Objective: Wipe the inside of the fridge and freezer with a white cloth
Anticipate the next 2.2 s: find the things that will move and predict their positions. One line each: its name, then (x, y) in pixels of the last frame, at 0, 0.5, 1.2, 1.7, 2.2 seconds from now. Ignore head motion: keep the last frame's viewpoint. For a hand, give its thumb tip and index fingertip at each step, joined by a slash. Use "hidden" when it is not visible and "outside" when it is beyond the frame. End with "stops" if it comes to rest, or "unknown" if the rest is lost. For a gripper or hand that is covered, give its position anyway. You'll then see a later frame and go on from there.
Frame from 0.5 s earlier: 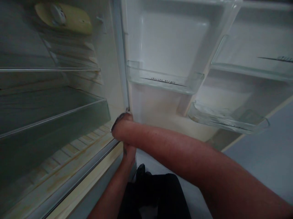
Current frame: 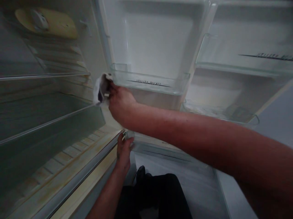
white cloth: hidden (164, 113) (200, 103) (231, 106) (216, 128)

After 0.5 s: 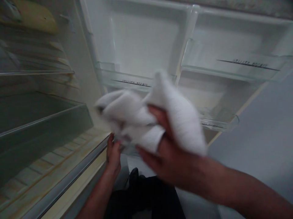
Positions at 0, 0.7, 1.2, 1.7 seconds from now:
white cloth: (151, 116) (187, 105) (215, 109) (203, 130)
right hand: (145, 139)/(140, 126) (185, 135)/(175, 119) (211, 136)/(212, 127) (191, 164)/(188, 157)

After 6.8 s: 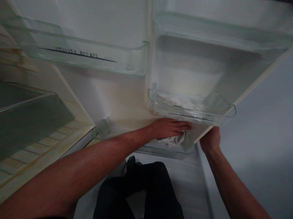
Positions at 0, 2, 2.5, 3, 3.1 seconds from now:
white cloth: (173, 140) (125, 134) (116, 134) (142, 142) (159, 146)
left hand: (175, 132)/(183, 135) (120, 133)/(121, 127) (107, 143)/(110, 138) stops
right hand: (211, 118)/(205, 112) (129, 140)/(121, 134) (114, 132)/(106, 134) (143, 145)/(135, 146) (160, 146)/(153, 150)

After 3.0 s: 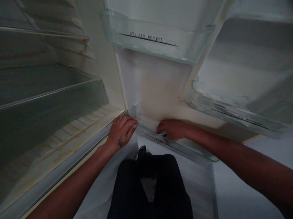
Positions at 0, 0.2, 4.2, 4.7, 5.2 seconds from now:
white cloth: (163, 133) (178, 141) hidden outside (213, 160)
fridge door with clear shelves: (193, 68) (193, 68) (194, 75) (180, 67) (173, 74)
left hand: (136, 126)/(136, 123) (136, 126)/(136, 123) (206, 197)/(206, 196) (181, 159)/(173, 152) (184, 151)/(176, 147)
right hand: (164, 136)/(156, 135) (180, 141)/(173, 144) unknown

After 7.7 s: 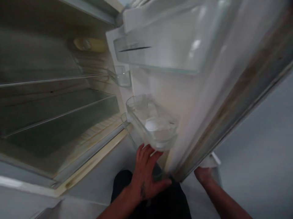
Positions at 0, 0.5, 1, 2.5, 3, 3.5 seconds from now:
white cloth: (211, 161) (130, 166) (132, 99) (37, 36) (62, 141) (47, 89)
fridge door with clear shelves: (153, 100) (14, 75) (34, 67) stops
left hand: (169, 180)/(162, 150) (75, 199)/outside (14, 180)/outside unknown
right hand: (191, 155)/(187, 148) (132, 166)/(128, 158) (131, 99)/(134, 95) (55, 51)/(25, 35) (37, 169)/(22, 183) (39, 94)/(36, 82)

